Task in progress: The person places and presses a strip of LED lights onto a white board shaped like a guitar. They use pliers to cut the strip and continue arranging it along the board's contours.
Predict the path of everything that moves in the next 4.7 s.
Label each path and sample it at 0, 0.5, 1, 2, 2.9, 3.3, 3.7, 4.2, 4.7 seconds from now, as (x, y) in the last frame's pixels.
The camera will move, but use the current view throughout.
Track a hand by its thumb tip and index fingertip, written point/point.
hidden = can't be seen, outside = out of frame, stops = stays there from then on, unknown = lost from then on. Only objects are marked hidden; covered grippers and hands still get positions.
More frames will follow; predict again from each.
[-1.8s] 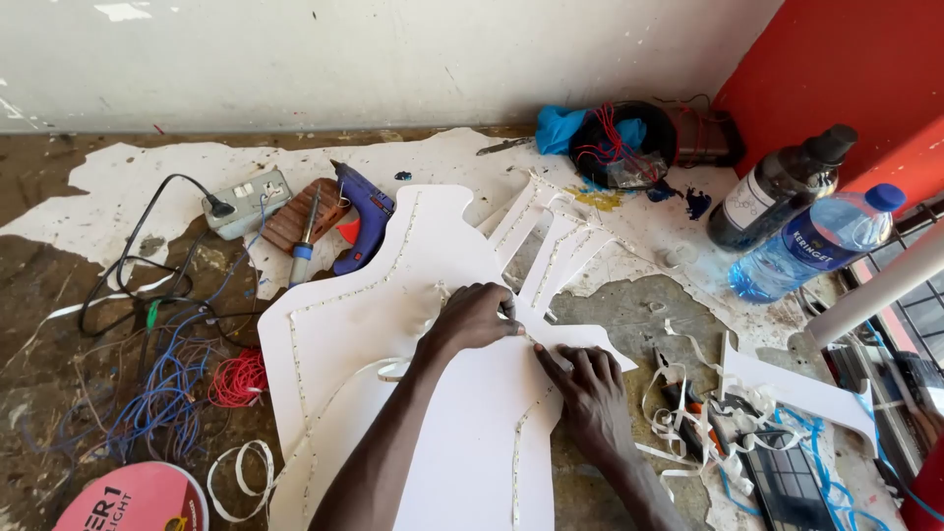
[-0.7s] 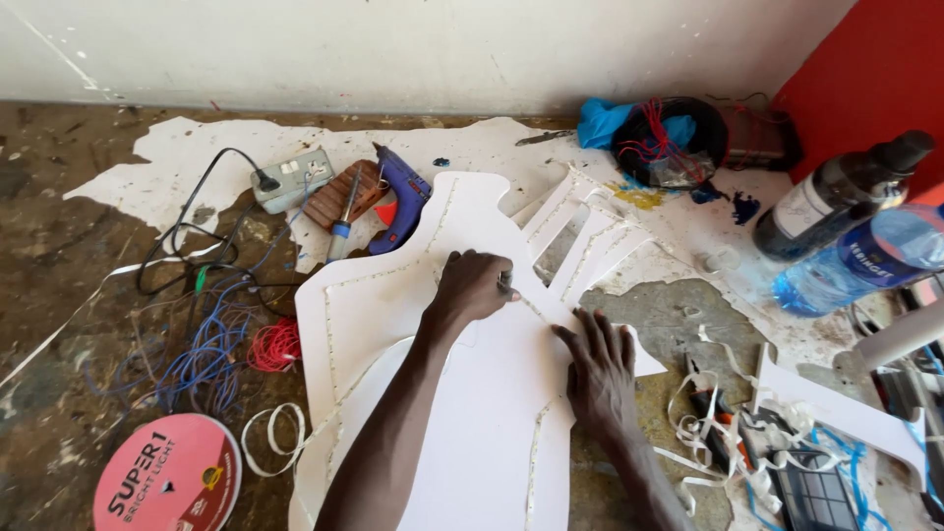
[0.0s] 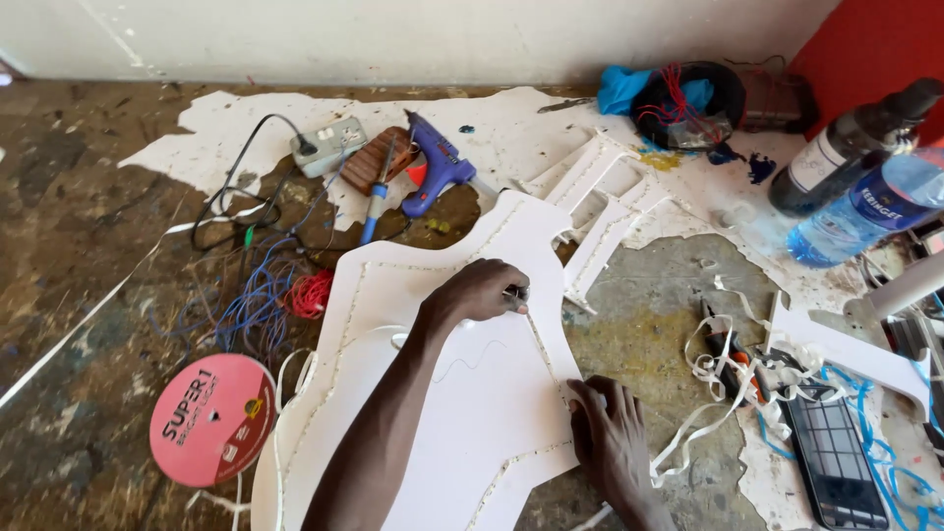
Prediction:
white LED strip: (534, 327) (524, 321) (521, 324) (522, 333) (530, 325) (530, 324) (528, 308) (505, 273) (480, 260)
left hand: (520, 310)/(506, 308) (490, 296)/(514, 297) (509, 305)/(515, 309) (517, 312)/(506, 308) (530, 310)/(525, 304) (527, 307)/(529, 301) (526, 296)/(530, 283) (487, 231)/(481, 238) (424, 217)/(440, 205)
right hand: (577, 411)/(572, 385) (577, 412)/(569, 399) (563, 384)/(550, 359) (571, 405)/(540, 364) (553, 384)/(530, 356) (544, 374)/(526, 351) (527, 373)/(514, 337) stops

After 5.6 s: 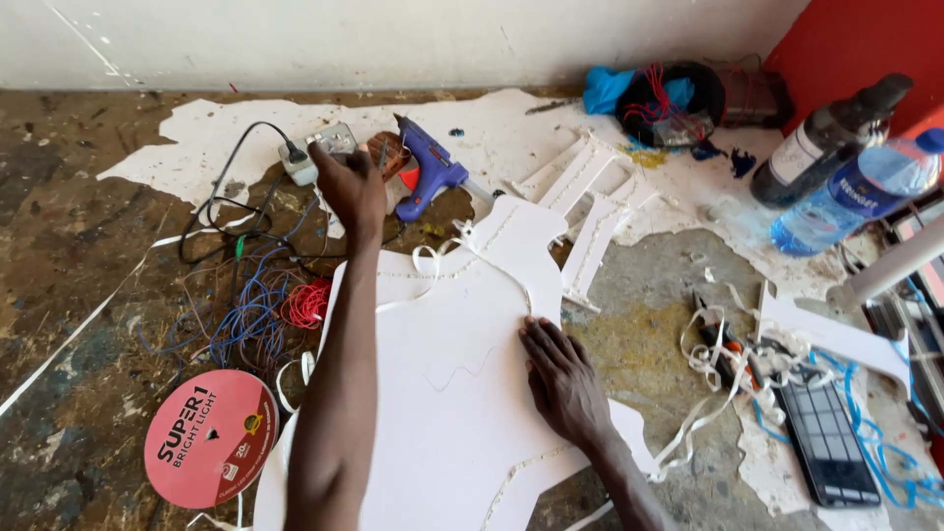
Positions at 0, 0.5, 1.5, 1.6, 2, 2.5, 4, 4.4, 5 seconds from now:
white LED strip: (494, 265) (521, 295) (534, 287) (534, 279) (533, 280) (532, 262) (513, 242) (518, 241) (518, 232)
left hand: (359, 149)/(325, 137) (500, 279)/(511, 283) (531, 262)/(529, 259) (530, 262)/(528, 258) (530, 260)/(526, 260) (530, 263)/(527, 259) (505, 233)/(496, 235) (513, 230)/(505, 224) (521, 228)/(524, 219)
right hand: (534, 369)/(521, 329) (535, 369)/(522, 328) (518, 344)/(516, 309) (516, 344)/(514, 308) (523, 321)/(517, 316) (513, 306)/(519, 286) (512, 298)/(517, 269) (508, 298)/(516, 269) (505, 281)/(511, 258)

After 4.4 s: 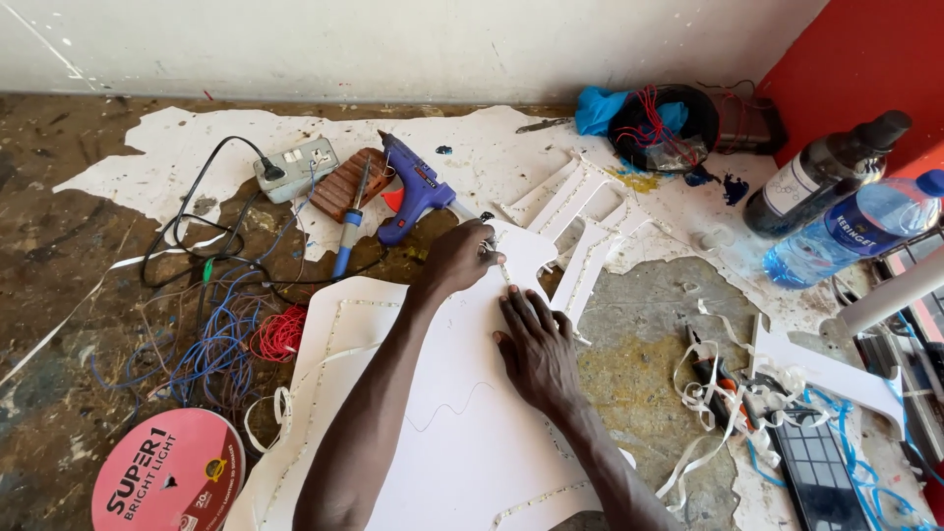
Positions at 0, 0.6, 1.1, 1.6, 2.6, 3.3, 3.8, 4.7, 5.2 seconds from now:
white guitar-shaped board: (431, 404) (431, 404) (431, 404) (431, 404) (419, 437) (435, 460) (443, 426) stops
white LED strip: (504, 273) (504, 263) (504, 265) (504, 247) (474, 283) (474, 283) (544, 297) (548, 305) (548, 305)
pliers with orange and black handles: (717, 378) (717, 378) (717, 378) (717, 378) (717, 378) (717, 378) (717, 378) (704, 369) (677, 375)
tangle of white backing paper strips: (708, 398) (708, 398) (708, 398) (708, 398) (708, 398) (708, 398) (708, 398) (696, 386) (679, 390)
left hand: (499, 258)/(491, 251) (508, 255)/(511, 246) (512, 258)/(516, 252) (526, 225)/(515, 227) (509, 412)/(495, 381) (553, 398)/(549, 376) (551, 316)/(556, 291) (598, 351)/(604, 339) (691, 393)/(684, 364)
right hand: (494, 334)/(502, 302) (491, 314)/(497, 289) (490, 303)/(494, 286) (490, 299)/(500, 267) (539, 379)/(546, 352) (625, 388)/(618, 372) (571, 287)/(562, 279) (700, 402)/(719, 368) (653, 412)/(697, 356)

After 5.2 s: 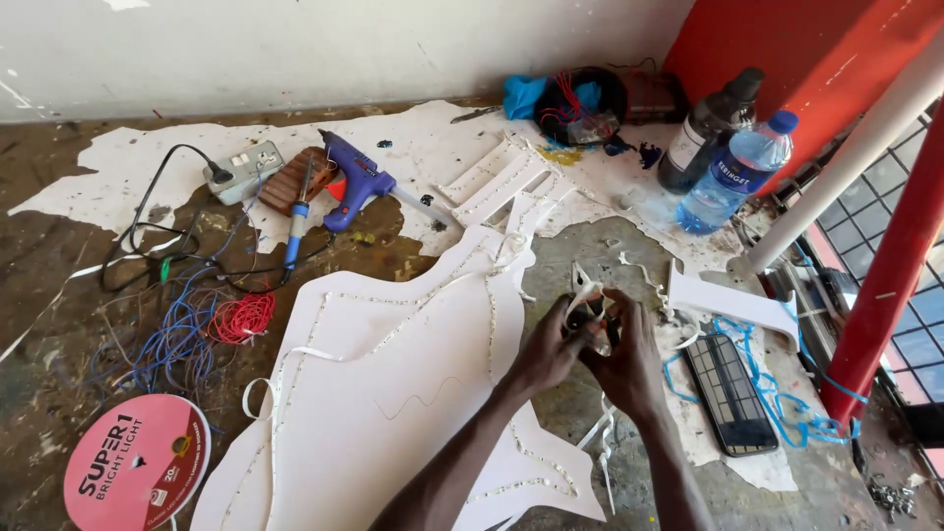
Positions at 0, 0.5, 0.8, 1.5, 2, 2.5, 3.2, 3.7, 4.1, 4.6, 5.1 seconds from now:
white LED strip: (479, 270) (479, 270) (479, 270) (490, 235) (509, 240) (487, 219) (513, 213) stops
pliers with orange and black handles: (593, 310) (629, 326) (677, 302) (626, 300) (549, 307) (540, 274) (528, 243) stops
tangle of white backing paper strips: (593, 322) (580, 364) (604, 366) (575, 362) stops
left hand: (600, 320)/(597, 299) (546, 349)/(561, 337) (561, 426)/(592, 354) (491, 218)/(483, 220) (512, 245)/(515, 227) (511, 202)/(508, 199) (518, 216)/(521, 195) stops
right hand: (577, 347)/(608, 291) (628, 335)/(632, 312) (712, 317)/(698, 291) (648, 281)/(608, 265) (539, 325)/(544, 333) (547, 296)/(541, 274) (540, 258)/(546, 260) (532, 258)/(541, 249) stops

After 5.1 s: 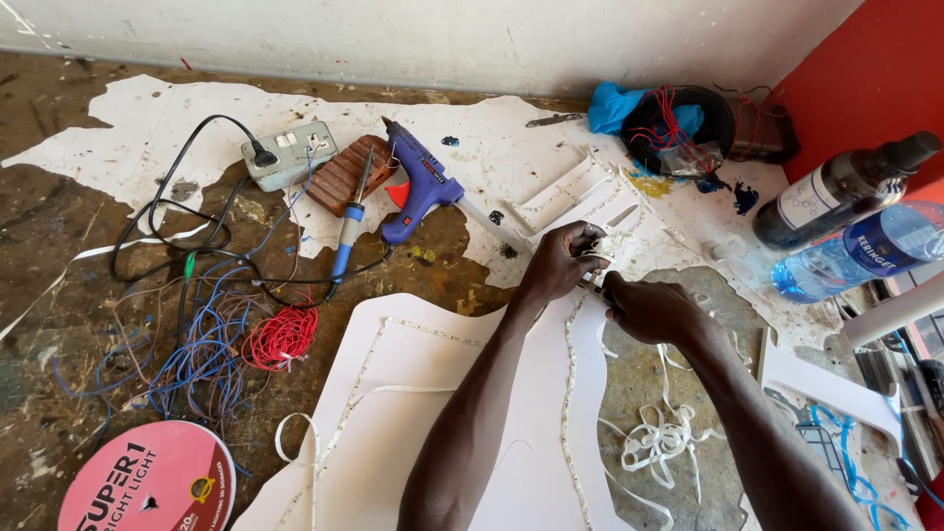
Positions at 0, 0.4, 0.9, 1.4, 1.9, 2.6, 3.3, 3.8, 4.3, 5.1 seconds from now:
white LED strip: (594, 260) (594, 259) (594, 256) (594, 253) (587, 240) (577, 272) (473, 433) (496, 523) outside (317, 447)
pliers with orange and black handles: (599, 292) (599, 291) (600, 291) (605, 294) (628, 291) (613, 321) (645, 362) (655, 378) stops
left hand: (607, 263)/(606, 236) (605, 262)/(604, 235) (604, 262)/(604, 236) (605, 261)/(605, 236) (595, 250)/(593, 222) (583, 295)/(568, 254) (493, 440)/(483, 410) outside/(497, 525) outside (78, 462)/(53, 480)
right hand: (614, 311)/(619, 299) (614, 311)/(617, 299) (617, 314)/(615, 296) (600, 314)/(610, 296) (616, 304)/(639, 293) (601, 335)/(629, 314) (631, 391)/(660, 345) (598, 486)/(595, 442) outside/(454, 511) (659, 428)/(655, 419)

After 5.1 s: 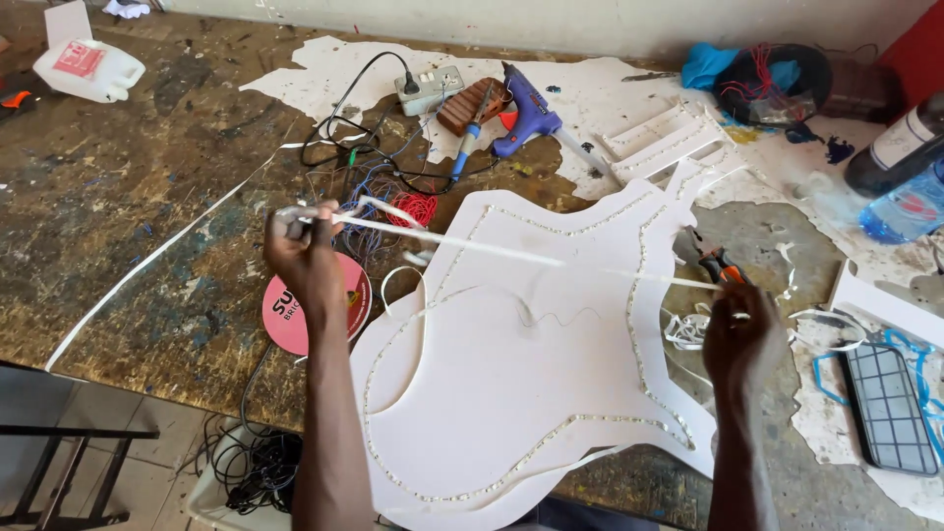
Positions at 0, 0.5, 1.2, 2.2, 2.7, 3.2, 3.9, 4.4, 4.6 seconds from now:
white LED strip: (457, 243) (519, 290) (580, 306) (573, 297) (572, 297) (567, 293) (563, 302) (558, 303) (551, 302)
left hand: (326, 209)/(315, 213) (618, 352)/(618, 290) (559, 335)/(556, 339) (549, 328)/(556, 310) (548, 328)/(555, 312) (541, 321)/(551, 319) (531, 333)/(541, 329) (533, 327)/(534, 327) (529, 322)/(527, 317)
right hand: (726, 298)/(723, 287) (632, 307)/(622, 293) (627, 259)/(619, 256) (614, 256)/(620, 238) (620, 258)/(624, 235) (626, 260)/(624, 240) (615, 295)/(612, 269) (611, 304)/(598, 273) (608, 301)/(596, 274)

